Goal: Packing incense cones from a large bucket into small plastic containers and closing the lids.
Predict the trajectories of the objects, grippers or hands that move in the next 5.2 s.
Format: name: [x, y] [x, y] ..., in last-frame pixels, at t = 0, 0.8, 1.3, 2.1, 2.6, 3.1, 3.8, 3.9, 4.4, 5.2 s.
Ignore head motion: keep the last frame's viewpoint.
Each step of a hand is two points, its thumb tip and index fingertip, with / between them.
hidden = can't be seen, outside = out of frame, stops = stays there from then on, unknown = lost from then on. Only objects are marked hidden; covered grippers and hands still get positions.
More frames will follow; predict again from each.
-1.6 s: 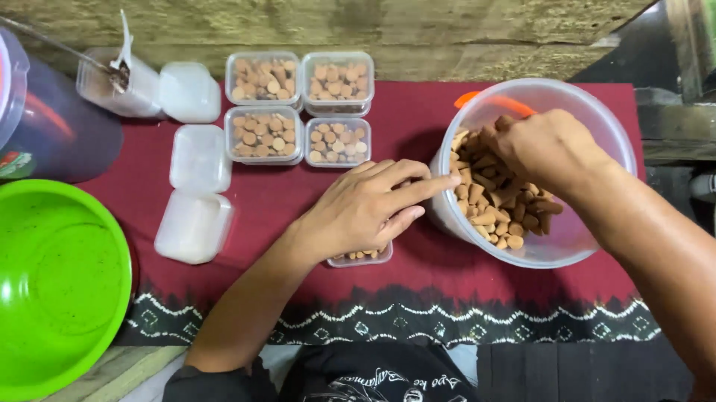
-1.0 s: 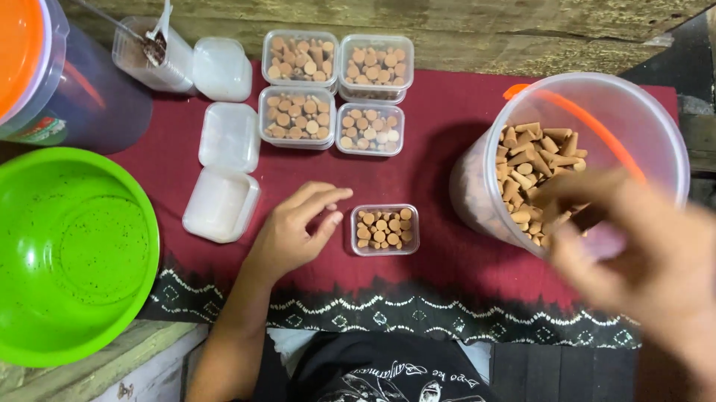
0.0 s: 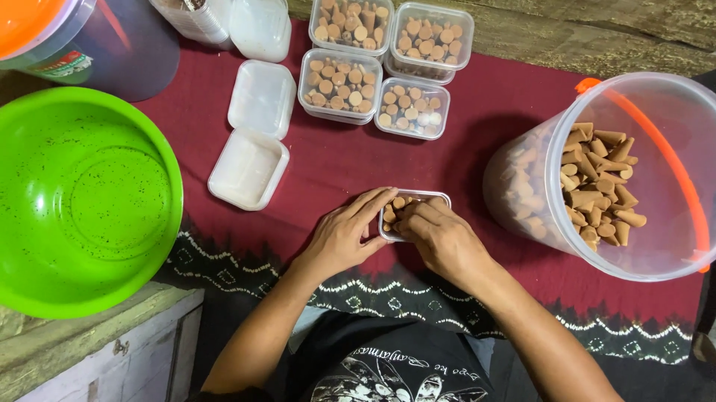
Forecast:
clear rectangular plastic lid: [262, 99] [262, 99] [262, 99] [262, 99] [262, 99] [262, 99] [263, 101] [265, 101] [264, 99] [273, 84]
left hand: [388, 236]/[398, 186] [389, 238]/[396, 215] [387, 233]/[398, 225] [384, 240]/[387, 206] [266, 199]/[271, 187] [271, 217]/[218, 174] [234, 112]/[228, 106] [236, 114]/[231, 100] [225, 107]/[222, 102] [217, 96]/[217, 88]
right hand: [400, 230]/[404, 234] [399, 224]/[405, 223] [440, 215]/[442, 195] [433, 235]/[436, 200] [418, 238]/[434, 184] [424, 244]/[420, 175] [290, 50]/[290, 49] [289, 56]/[293, 59] [288, 52]/[294, 57] [323, 71]/[330, 64]

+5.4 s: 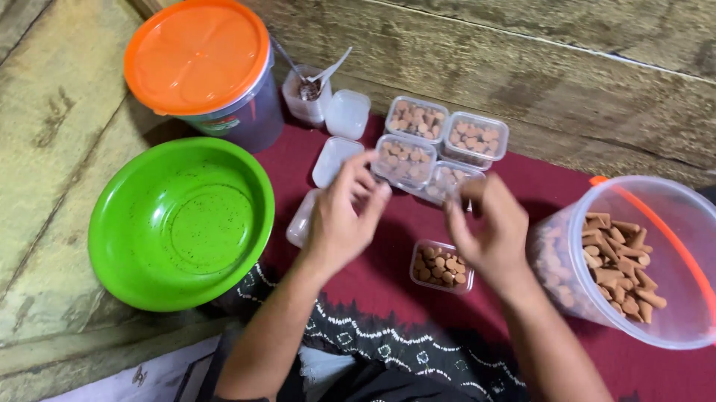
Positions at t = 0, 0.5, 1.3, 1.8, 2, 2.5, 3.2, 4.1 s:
small clear plastic container of incense cones: [442, 267] [442, 267] [444, 270] [445, 266] [445, 266] [447, 265] [447, 263] [453, 250]
clear rectangular plastic lid: [416, 179] [439, 241] [444, 267] [445, 264] [445, 264] [447, 263] [448, 261] [453, 248]
left hand: [384, 187]/[374, 158] [405, 246]/[414, 203] [429, 243]/[436, 239] [424, 242]/[441, 242] [423, 241]/[441, 242] [430, 290]/[442, 234] [423, 285]/[447, 231] [430, 220]/[442, 228]
right hand: [447, 198]/[450, 194] [447, 294]/[440, 277] [472, 257]/[468, 247] [473, 254]/[462, 243] [473, 254]/[461, 243] [460, 288]/[464, 242] [460, 291]/[471, 235] [487, 242]/[468, 227]

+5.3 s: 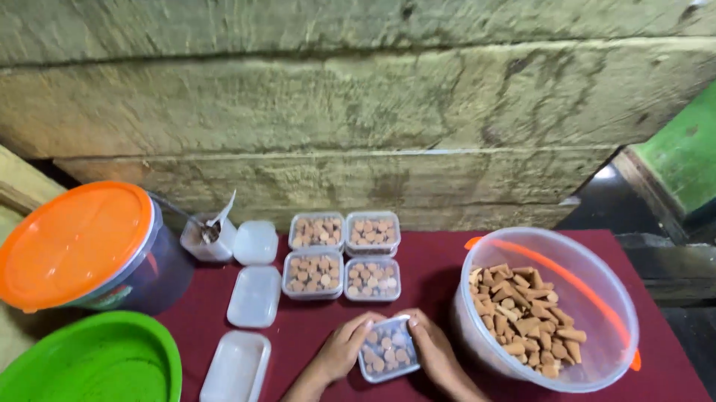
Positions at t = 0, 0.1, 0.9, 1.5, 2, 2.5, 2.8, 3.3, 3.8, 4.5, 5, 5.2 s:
small clear plastic container of incense cones: [389, 349] [389, 355] [389, 350] [395, 337] [393, 339] [394, 340] [394, 341] [395, 328] [387, 311] [379, 286] [374, 279] [374, 273]
clear rectangular plastic lid: [389, 347] [389, 352] [389, 348] [395, 333] [393, 337] [394, 338] [394, 339] [395, 325] [387, 307] [379, 283] [374, 277] [374, 271]
left hand: [371, 321]/[387, 326] [371, 321]/[385, 331] [374, 328]/[385, 319] [366, 323]/[378, 309] [382, 339]/[384, 303] [393, 355]/[386, 299] [392, 356]/[389, 300] [359, 315]/[374, 301] [360, 314]/[364, 292] [367, 316]/[352, 304] [363, 321]/[346, 284] [364, 319]/[346, 281]
right hand: [410, 318]/[396, 325] [410, 320]/[396, 328] [417, 320]/[399, 324] [428, 316]/[405, 309] [421, 318]/[401, 322] [416, 321]/[395, 317] [419, 322]/[400, 316] [425, 315]/[403, 301] [417, 324]/[411, 288] [407, 317]/[410, 308] [390, 336]/[399, 284] [388, 330]/[400, 279]

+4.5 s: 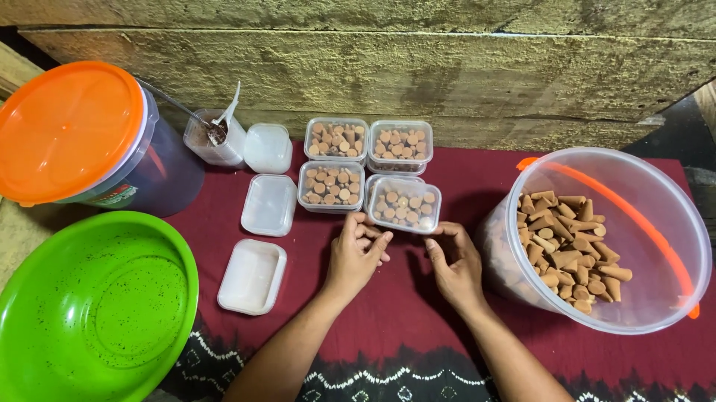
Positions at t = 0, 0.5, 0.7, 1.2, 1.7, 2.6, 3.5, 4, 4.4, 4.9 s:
small clear plastic container of incense cones: [404, 207] [400, 198] [399, 192] stops
clear rectangular plastic lid: [404, 203] [400, 196] [399, 190] stops
large clear bucket of incense cones with orange handle: [597, 242] [597, 242] [597, 242] [597, 242] [597, 242] [484, 291] [470, 297] stops
left hand: [387, 236]/[372, 223] [383, 241]/[366, 201] [384, 239]/[366, 198] [382, 249]/[360, 210] [454, 233]/[471, 231] [399, 274]/[411, 240] [379, 274]/[378, 232] [381, 272]/[389, 239] stops
right hand: [431, 240]/[434, 232] [410, 258]/[427, 205] [408, 252]/[428, 201] [419, 267]/[439, 211] [684, 333]/[648, 316] [587, 291]/[569, 248] [459, 262]/[458, 261] [454, 276]/[436, 266] [499, 263]/[498, 268] [468, 266]/[462, 260]

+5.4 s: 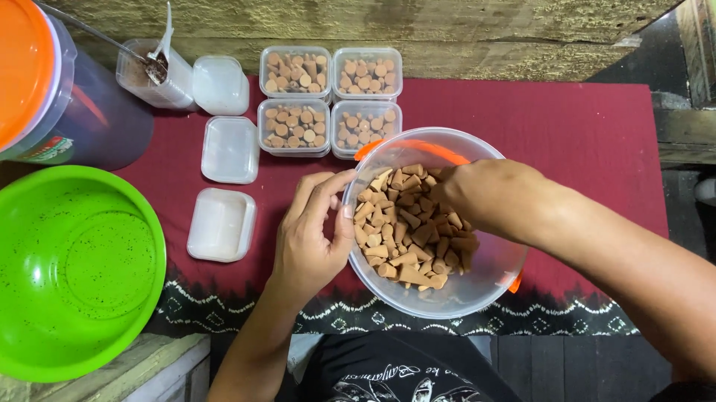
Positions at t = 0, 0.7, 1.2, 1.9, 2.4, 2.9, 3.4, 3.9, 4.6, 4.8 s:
right hand: [476, 194]/[465, 192] [450, 219]/[455, 224] [456, 203]/[460, 207] [453, 233]/[455, 227] [403, 184]/[399, 187] [381, 188]/[387, 196] [438, 211]/[451, 221] [401, 194]/[412, 203] [426, 211]/[442, 209] [455, 168]/[451, 176]

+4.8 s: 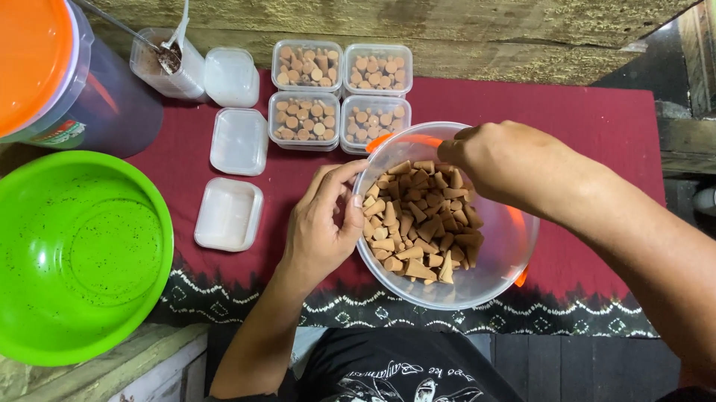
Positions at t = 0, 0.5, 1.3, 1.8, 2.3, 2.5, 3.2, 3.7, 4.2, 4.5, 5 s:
left hand: [355, 198]/[364, 164] [353, 199]/[363, 165] [355, 198]/[364, 165] [388, 215]/[406, 205] [407, 226]/[397, 234] [412, 225]/[403, 233] [427, 230]/[445, 233] [428, 251]/[439, 257] [429, 265]/[464, 266] [412, 260]/[429, 265] [438, 193]/[447, 187]
right hand: [462, 163]/[457, 172] [465, 178]/[471, 183] [444, 196]/[452, 208] [446, 193]/[457, 197] [445, 203]/[440, 196] [447, 195]/[449, 186] [500, 189]/[508, 168] [495, 182]/[487, 159] [488, 179]/[479, 156] [487, 178]/[476, 160] [501, 123]/[501, 124]

